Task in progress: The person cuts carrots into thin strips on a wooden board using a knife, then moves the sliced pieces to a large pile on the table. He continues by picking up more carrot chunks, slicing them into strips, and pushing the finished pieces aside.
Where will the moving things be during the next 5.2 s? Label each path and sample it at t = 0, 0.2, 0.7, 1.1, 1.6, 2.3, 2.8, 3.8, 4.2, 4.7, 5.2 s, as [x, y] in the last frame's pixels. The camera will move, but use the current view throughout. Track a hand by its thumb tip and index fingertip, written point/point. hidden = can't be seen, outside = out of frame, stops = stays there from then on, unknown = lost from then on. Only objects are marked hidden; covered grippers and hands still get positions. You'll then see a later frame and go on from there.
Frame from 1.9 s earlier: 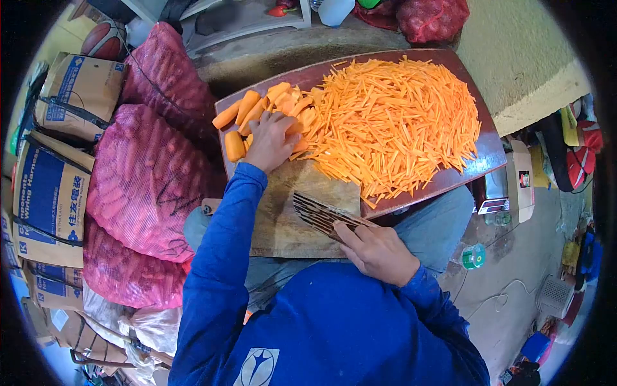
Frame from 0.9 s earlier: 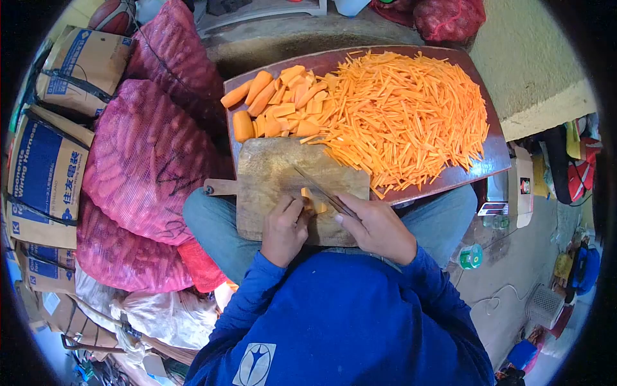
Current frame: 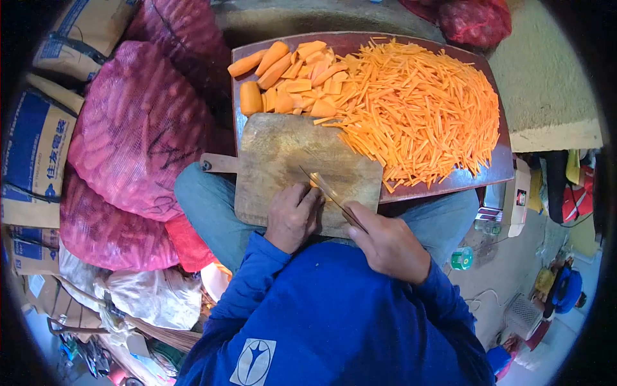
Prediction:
kitchen knife with wooden handle: [332, 198] [321, 195] [320, 195] [316, 193] [317, 200] [342, 191] [366, 150] [384, 144] [353, 189] [356, 178] [342, 170]
left hand: [320, 202]/[318, 190] [318, 206]/[318, 192] [312, 208]/[314, 193] [309, 209]/[311, 196] [307, 211]/[309, 196] [305, 206]/[308, 193] [306, 194]/[305, 190] [313, 192]/[310, 187] [330, 172]/[325, 141] [297, 146]/[296, 135] [313, 185]/[306, 173]
right hand: [351, 233]/[349, 205] [336, 229]/[338, 202] [340, 231]/[337, 204] [333, 226]/[331, 200] [333, 232]/[333, 208] [359, 224]/[355, 200] [382, 184]/[382, 163] [403, 180]/[405, 160] [366, 222]/[365, 199] [373, 222]/[376, 193] [363, 204]/[362, 177]

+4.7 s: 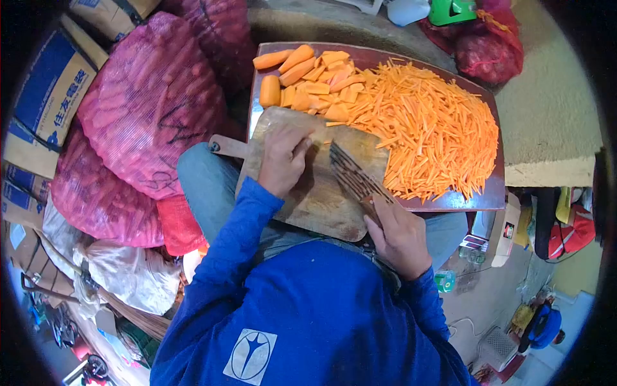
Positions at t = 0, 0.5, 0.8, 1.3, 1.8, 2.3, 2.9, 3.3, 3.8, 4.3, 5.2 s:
kitchen knife with wooden handle: [359, 180] [347, 171] [340, 172] [353, 167] [357, 163] [362, 161] [351, 186] [346, 180] [338, 175] [338, 180] [333, 183]
left hand: [308, 142]/[310, 132] [316, 182]/[312, 169] [316, 185]/[313, 171] [305, 145]/[301, 133] [330, 94]/[317, 79] [320, 128]/[317, 126] [329, 201]/[339, 178] [329, 195]/[338, 178] [329, 196]/[335, 179] [326, 195]/[332, 178] [321, 194]/[324, 178]
right hand: [369, 224]/[376, 197] [362, 206]/[365, 180] [357, 203]/[359, 179] [363, 208]/[369, 167] [367, 202]/[371, 165] [371, 197]/[375, 164] [364, 223]/[369, 194] [358, 214]/[360, 190] [352, 212]/[352, 188] [352, 217]/[352, 192] [345, 218]/[346, 190]

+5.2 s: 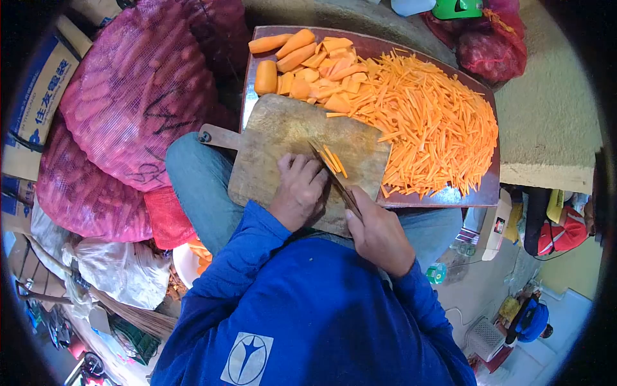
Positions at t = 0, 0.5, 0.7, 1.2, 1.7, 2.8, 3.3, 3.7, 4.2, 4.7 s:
kitchen knife with wooden handle: [335, 179] [326, 167] [355, 163] [397, 153] [373, 174] [373, 182] [352, 205] [338, 180] [340, 187] [333, 183]
tapered carrot slab: hidden hidden [338, 103] [338, 103] [346, 103] [333, 178] [332, 177] stops
left hand: [320, 189]/[325, 173] [323, 187]/[326, 176] [317, 177]/[318, 170] [321, 127]/[321, 113] [343, 108]/[341, 95] [326, 189]/[332, 173] [321, 190]/[332, 173] [320, 190]/[330, 172] [319, 191]/[326, 174] [315, 191]/[324, 173]
right hand: [347, 216]/[348, 187] [344, 202]/[346, 175] [368, 197]/[370, 171] [401, 187]/[406, 168] [382, 210]/[386, 186] [384, 216]/[389, 191] [362, 241]/[364, 209] [348, 217]/[352, 187] [352, 224]/[355, 196] [348, 225]/[350, 196]

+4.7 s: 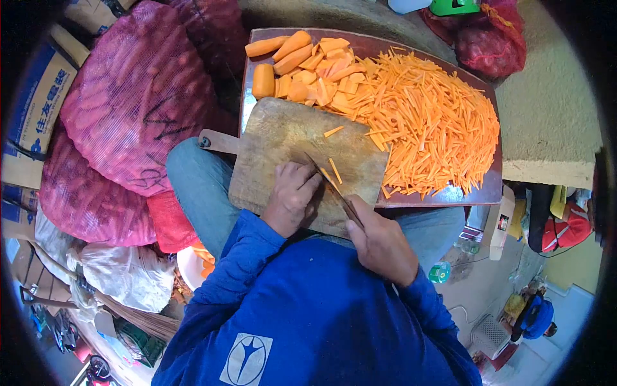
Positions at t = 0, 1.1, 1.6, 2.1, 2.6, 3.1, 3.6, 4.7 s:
kitchen knife with wooden handle: [332, 185] [346, 178] [382, 143] [378, 161] [376, 164] [380, 163] [381, 161] [379, 175]
left hand: [315, 193]/[323, 175] [305, 179]/[306, 173] [301, 172]/[300, 168] [315, 142]/[313, 137] [351, 101]/[355, 88] [355, 97]/[356, 86] [310, 145]/[314, 132] [321, 166]/[332, 133]
right hand: [347, 227]/[349, 198] [357, 213]/[359, 189] [393, 170]/[397, 149] [387, 190]/[389, 170] [382, 196]/[385, 175] [385, 193]/[388, 179] [389, 190]/[390, 174] [386, 207]/[388, 186]

